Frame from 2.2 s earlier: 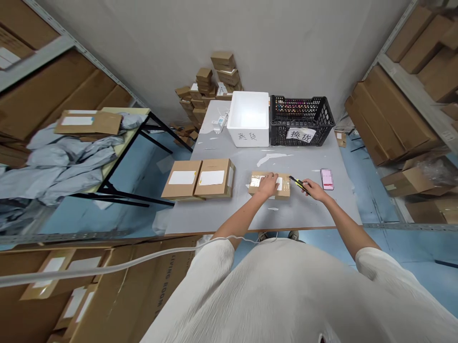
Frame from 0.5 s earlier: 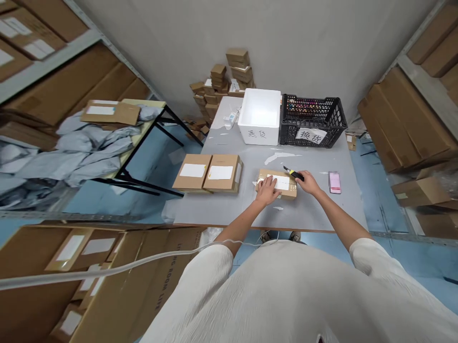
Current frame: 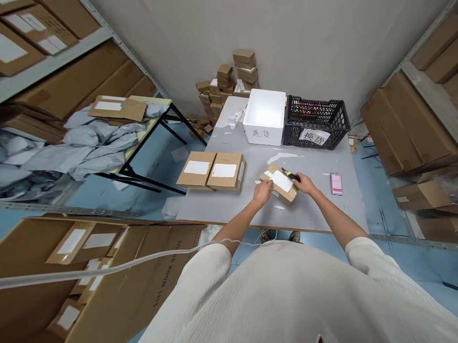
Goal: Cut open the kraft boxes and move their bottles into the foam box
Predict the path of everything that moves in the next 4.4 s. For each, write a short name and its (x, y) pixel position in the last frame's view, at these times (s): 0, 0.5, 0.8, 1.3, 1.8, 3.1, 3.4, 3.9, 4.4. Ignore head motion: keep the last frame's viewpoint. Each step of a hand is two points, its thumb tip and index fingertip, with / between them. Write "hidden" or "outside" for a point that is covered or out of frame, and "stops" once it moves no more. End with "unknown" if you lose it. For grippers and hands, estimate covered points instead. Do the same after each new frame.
black and yellow utility knife: (293, 176) (293, 183) (297, 175) (303, 179) (310, 185) (317, 192) (310, 188) (307, 191) (314, 185)
left hand: (272, 189)/(273, 183) (278, 184)/(275, 177) (293, 194)/(287, 177) (282, 195)/(292, 180) (287, 197)/(290, 185) (286, 195)/(291, 183) (284, 184)/(289, 178) (286, 184)/(291, 174) (286, 184)/(290, 174)
right hand: (293, 180)/(292, 177) (292, 187)/(293, 187) (296, 179)/(296, 178) (301, 179)/(301, 180) (308, 185)/(308, 188) (310, 191)/(313, 193) (311, 188)/(308, 188) (307, 195)/(304, 189) (313, 191)/(312, 184)

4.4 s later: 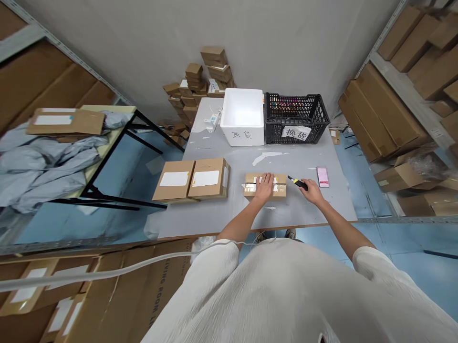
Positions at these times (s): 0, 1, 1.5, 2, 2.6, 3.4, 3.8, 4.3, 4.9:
black and yellow utility knife: (299, 183) (311, 181) (270, 207) stops
left hand: (273, 184)/(276, 173) (270, 197)/(268, 183) (259, 190)/(260, 181) (252, 190)/(246, 178) (252, 192)/(252, 187) (251, 200)/(253, 194) (254, 203)/(260, 194) (250, 201)/(247, 186) (255, 200)/(254, 176)
right hand: (301, 187)/(299, 181) (303, 193)/(306, 191) (286, 182)/(284, 177) (282, 181)/(281, 175) (279, 176)/(277, 171) (276, 181)/(277, 172) (272, 185)/(274, 173) (273, 186)/(275, 173) (281, 182)/(280, 169)

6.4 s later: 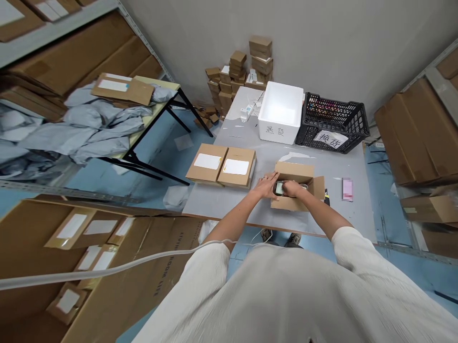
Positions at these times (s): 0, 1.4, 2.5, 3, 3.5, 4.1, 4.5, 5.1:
small kraft shipping box: (293, 188) (292, 187) (293, 187) (293, 188) (293, 187) (292, 188) (289, 178) (284, 155)
green and white product carton: (282, 189) (284, 184) hidden (327, 189) stops
left hand: (280, 202)/(280, 173) (280, 201)/(279, 171) (279, 200)/(280, 172) (278, 200)/(280, 172) (278, 199)/(281, 172) (278, 204)/(281, 193) (278, 193)/(278, 191) (271, 170)/(275, 164)
right hand: (284, 195)/(283, 191) (288, 191)/(288, 183) unknown

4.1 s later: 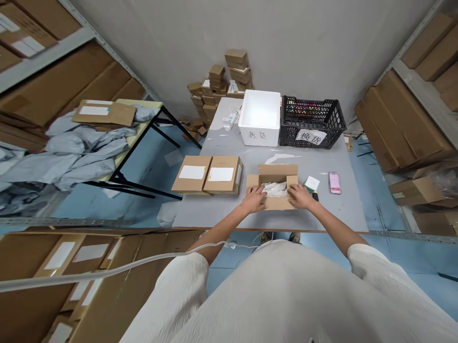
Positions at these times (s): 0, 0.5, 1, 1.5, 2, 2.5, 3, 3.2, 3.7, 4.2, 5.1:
small kraft shipping box: (277, 188) (274, 178) (266, 157) (266, 155) (269, 152) stops
green and white product carton: (311, 187) (311, 187) (311, 187) (311, 187) (311, 187) (309, 187) (293, 190) (286, 192) (283, 194) stops
left hand: (265, 206)/(267, 195) (263, 194)/(264, 193) (254, 173)/(258, 166) (255, 177)/(259, 167) (281, 182)/(288, 172) (294, 194)/(297, 183) (288, 197)/(287, 181) (283, 198)/(282, 183) (279, 198)/(280, 184) (279, 198)/(279, 185) (281, 198)/(287, 185)
right hand: (289, 200)/(286, 191) (289, 191)/(287, 188) (279, 172)/(278, 169) (280, 167)/(277, 162) (303, 175)/(304, 165) (309, 191)/(309, 177) (294, 195)/(291, 181) (287, 197)/(283, 183) (285, 197)/(282, 184) (286, 194)/(282, 185) (283, 191)/(283, 185)

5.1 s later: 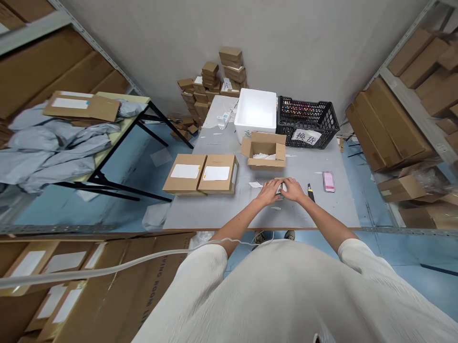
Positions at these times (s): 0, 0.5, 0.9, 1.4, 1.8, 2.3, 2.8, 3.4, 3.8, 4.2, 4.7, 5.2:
pink bottle with silver cap: hidden hidden (278, 189) (277, 189) (277, 189) (283, 183) (288, 169) (285, 173) stops
left hand: (279, 196)/(285, 183) (278, 196)/(281, 188) (274, 197)/(276, 189) (275, 196)/(277, 185) stops
right hand: (281, 190)/(281, 183) (289, 186)/(284, 184) (283, 187)/(280, 187) (278, 191)/(279, 187) (278, 192)/(276, 186) (284, 180)/(287, 174) (300, 154)/(308, 150) (290, 167)/(294, 155) (290, 170)/(287, 164) stops

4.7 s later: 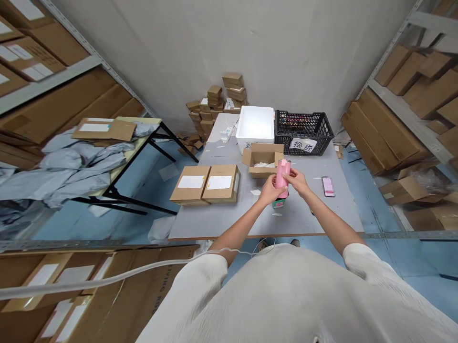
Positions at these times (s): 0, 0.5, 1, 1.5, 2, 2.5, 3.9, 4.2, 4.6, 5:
left hand: (287, 188)/(280, 177) (288, 188)/(283, 179) (288, 187)/(284, 180) (283, 178)/(283, 178) (280, 174)/(282, 179) (286, 184)/(277, 174) (276, 194)/(274, 184) (279, 198)/(275, 189) (274, 197)/(271, 191) (273, 197)/(271, 192)
right hand: (281, 174)/(283, 170) (283, 173)/(285, 169) (282, 174)/(286, 169) (285, 174)/(286, 170) (285, 173)/(285, 170) (282, 177)/(286, 173) (285, 183)/(285, 168) (283, 186)/(283, 171) (281, 189)/(279, 174) (280, 190)/(278, 175)

